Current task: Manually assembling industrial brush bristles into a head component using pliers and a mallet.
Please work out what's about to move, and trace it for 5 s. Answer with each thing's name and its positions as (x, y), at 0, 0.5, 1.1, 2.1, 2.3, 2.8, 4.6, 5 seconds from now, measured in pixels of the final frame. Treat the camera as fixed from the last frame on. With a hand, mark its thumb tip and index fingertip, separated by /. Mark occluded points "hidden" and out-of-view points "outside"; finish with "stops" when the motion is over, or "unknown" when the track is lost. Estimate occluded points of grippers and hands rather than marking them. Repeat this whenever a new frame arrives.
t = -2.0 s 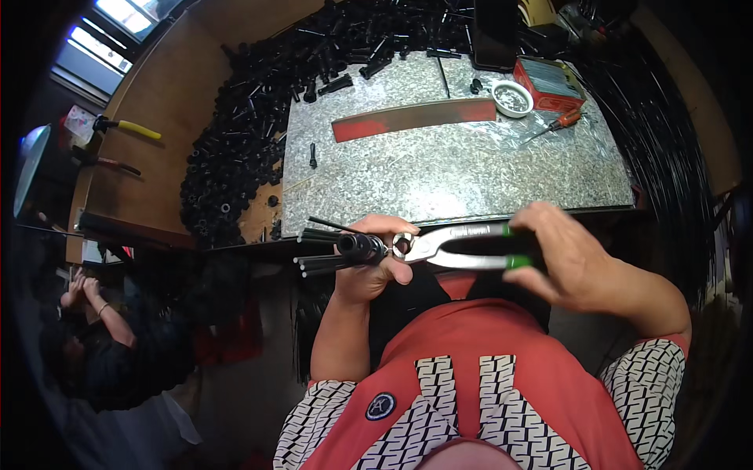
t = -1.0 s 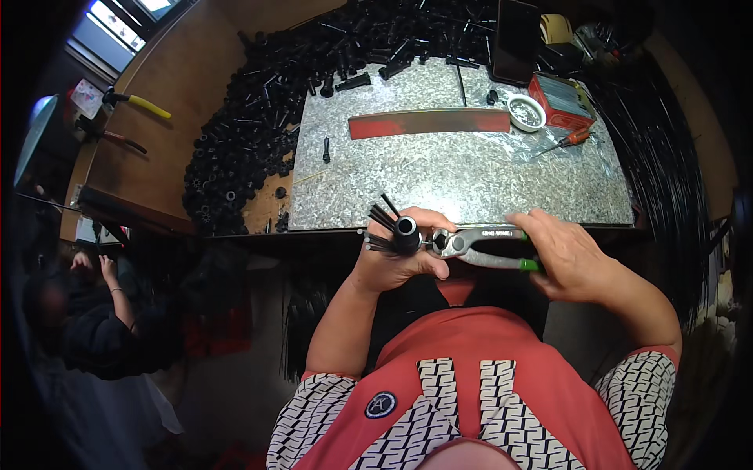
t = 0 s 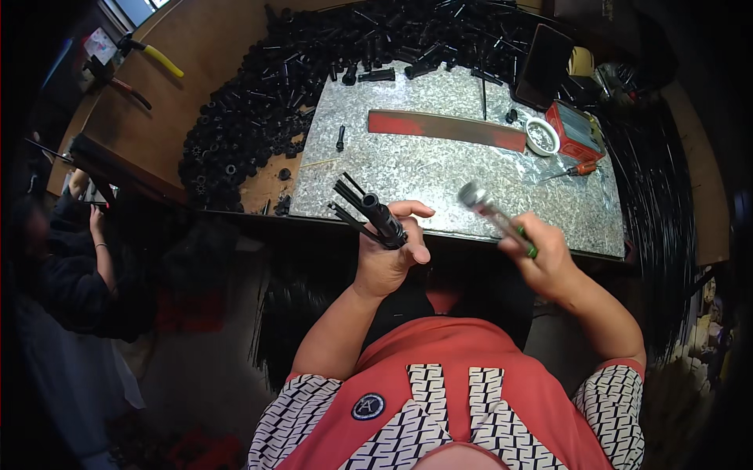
green-handled pliers: (500, 220) (522, 102) (501, 120) (495, 199) (504, 184) (391, 216) (449, 230) (481, 256)
bundle of black rods with hub: (376, 220) (379, 262) (399, 248) (403, 248) (391, 255) (358, 252) (349, 250) (363, 244)
left hand: (421, 258)/(425, 211) (437, 298)/(421, 224) (452, 281)/(433, 225) (454, 285)/(428, 219) (450, 286)/(428, 227) (403, 278)/(394, 216) (395, 291)/(399, 206) (421, 281)/(417, 222)
right hand: (499, 247)/(511, 238) (548, 126)/(545, 116) (536, 135)/(538, 133) (443, 250)/(442, 251) (445, 236)/(440, 238) (420, 254)/(427, 243) (464, 282)/(451, 232) (538, 254)/(507, 231)

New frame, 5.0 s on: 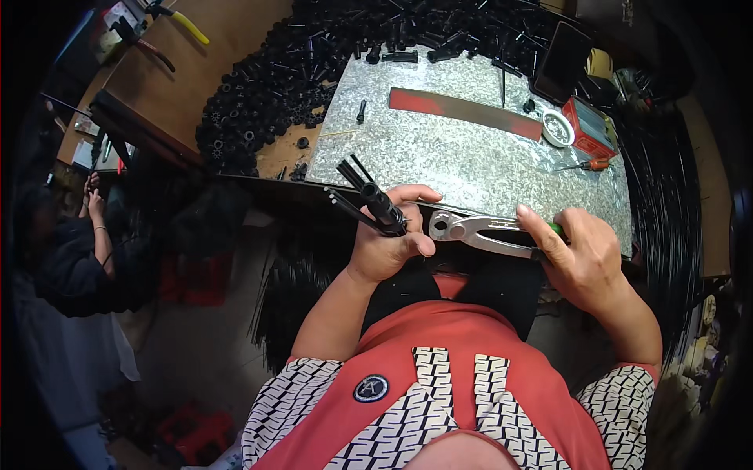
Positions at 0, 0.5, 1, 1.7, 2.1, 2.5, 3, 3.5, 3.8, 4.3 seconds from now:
green-handled pliers: (494, 234) (489, 227) (475, 234) (475, 237) (479, 238) (476, 236) (468, 234) (475, 247) (476, 247) (460, 248)
bundle of black rods with hub: (379, 210) (389, 213) (384, 210) (383, 216) (386, 219) (387, 218) (372, 216) (373, 227) (376, 229) (354, 231)
left hand: (435, 250)/(434, 195) (445, 255)/(443, 199) (453, 245)/(432, 192) (445, 258)/(443, 214) (443, 264)/(444, 220) (450, 262)/(442, 222) (431, 255)/(428, 205) (413, 277)/(432, 222) (441, 259)/(436, 233) (415, 249)/(416, 227)
right hand: (550, 239)/(522, 209) (545, 223)/(515, 190) (519, 255)/(500, 207) (521, 251)/(494, 207) (526, 247)/(495, 206) (532, 244)/(497, 203) (525, 245)/(490, 204) (532, 259)/(499, 224) (534, 263)/(501, 224) (511, 261)/(474, 224)

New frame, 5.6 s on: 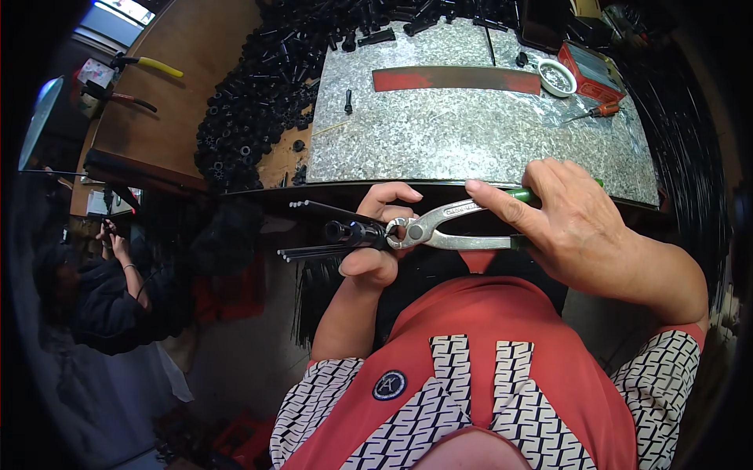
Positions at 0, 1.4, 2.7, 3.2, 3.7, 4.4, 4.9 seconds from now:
green-handled pliers: (468, 223) (472, 219) (489, 147) (508, 134) stops
bundle of black rods with hub: (355, 236) (349, 234) (311, 212) (408, 217) (598, 199) (524, 176) (504, 144)
left hand: (342, 276)/(411, 191) (388, 278)/(388, 190) (260, 239)/(337, 161) (267, 206)/(324, 157) (527, 242)/(520, 179) (540, 123)/(544, 102) (470, 67)/(471, 58)
right hand: (526, 220)/(477, 185) (525, 220)/(476, 182) (524, 184)/(508, 125) (504, 269)/(506, 178) (525, 243)/(530, 232) (547, 179)/(516, 153) (488, 119)/(511, 130)

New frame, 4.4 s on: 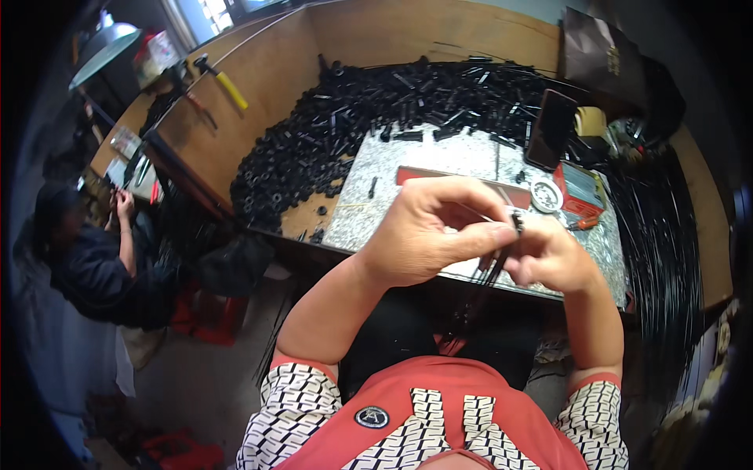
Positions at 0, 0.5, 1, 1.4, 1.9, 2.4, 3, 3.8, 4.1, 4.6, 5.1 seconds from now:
bundle of black rods with hub: (486, 270) (479, 248) (493, 237) (504, 233) (473, 240) (464, 239) (462, 241) (460, 242) (459, 242) (450, 254) (458, 239)
round black plastic cap: (321, 210) (321, 210) (321, 210) (326, 210) (419, 164) (451, 166) (465, 171) (457, 183) (456, 184) (438, 201) (444, 169)
left hand: (500, 236)/(506, 223) (466, 193)/(468, 188) (418, 164)/(416, 144) (325, 216)/(324, 209) (405, 174)/(412, 145) (436, 199)/(445, 149) (458, 195)/(463, 156) (444, 202)/(449, 166) (444, 205)/(448, 169) (417, 215)/(429, 187) (434, 179)/(422, 148)
right hand: (504, 275)/(487, 255) (473, 228)/(488, 238) (496, 206)/(497, 207) (508, 203)/(512, 208) (470, 213)/(482, 216) (459, 211)/(465, 216) (455, 213)/(456, 212) (454, 211)/(451, 217) (448, 224)/(449, 224) (434, 242)/(431, 241) (435, 223)/(437, 215)

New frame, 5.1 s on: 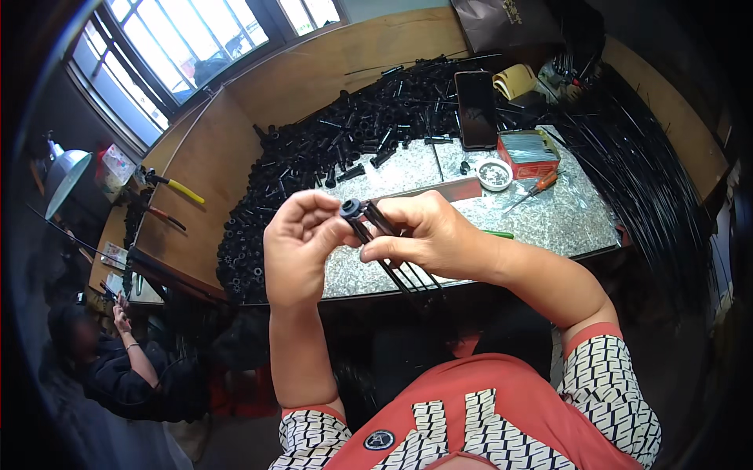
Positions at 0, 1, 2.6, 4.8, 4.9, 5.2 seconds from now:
green-handled pliers: (489, 234) (489, 234) (442, 239) (471, 266) (472, 267) (471, 289)
bundle of black rods with hub: (394, 261) (370, 286) (324, 295) (399, 300) (400, 300) (397, 307)
round black plastic cap: (349, 209) (331, 256) (317, 287) (392, 296) (392, 295) (390, 303)
left hand: (349, 219)/(334, 196) (345, 263)/(336, 239) (332, 276)/(328, 278) (436, 292)/(409, 275) (436, 291)/(410, 275) (434, 304)/(410, 286)
right hand: (368, 255)/(369, 247) (355, 274)/(374, 269) (466, 255)/(479, 247) (489, 256)/(493, 238) (491, 258)/(495, 241) (495, 288)/(505, 276)

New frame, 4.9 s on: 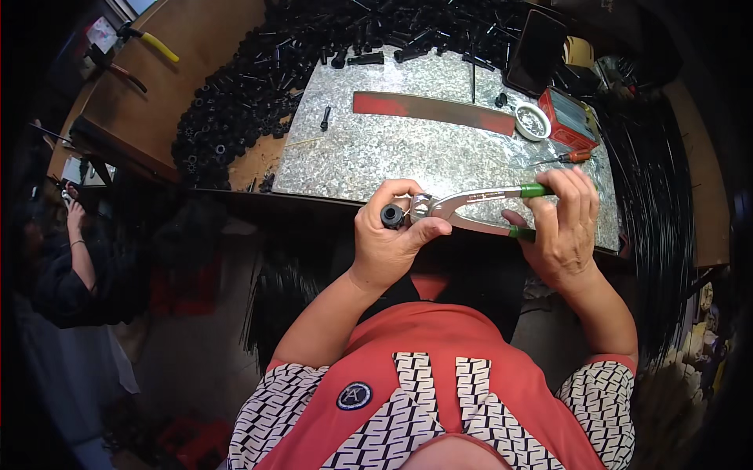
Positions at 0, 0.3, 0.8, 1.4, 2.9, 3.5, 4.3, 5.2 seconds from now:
green-handled pliers: (485, 210) (476, 235) (470, 285) (469, 290) (469, 239) (514, 98) (515, 91) (530, 88)
bundle of black rods with hub: (400, 223) (392, 231) (395, 249) (397, 254) (401, 239) (401, 258) (395, 253) (410, 241)
round black plastic cap: (392, 215) (384, 223) (387, 243) (390, 248) (399, 232) (399, 251) (393, 247) (411, 235)
left hand: (452, 227)/(421, 195) (441, 241)/(414, 208) (414, 292)/(417, 247) (415, 307)/(424, 255) (439, 285)/(425, 202) (441, 301)/(425, 211) (439, 292)/(419, 208) (462, 276)/(426, 196)
right hand: (517, 210)/(536, 196) (508, 245)/(528, 237) (486, 331)/(476, 290) (486, 337)/(483, 309) (492, 258)/(496, 243) (542, 119)/(546, 114) (535, 116)/(539, 109) (525, 125)/(522, 123)

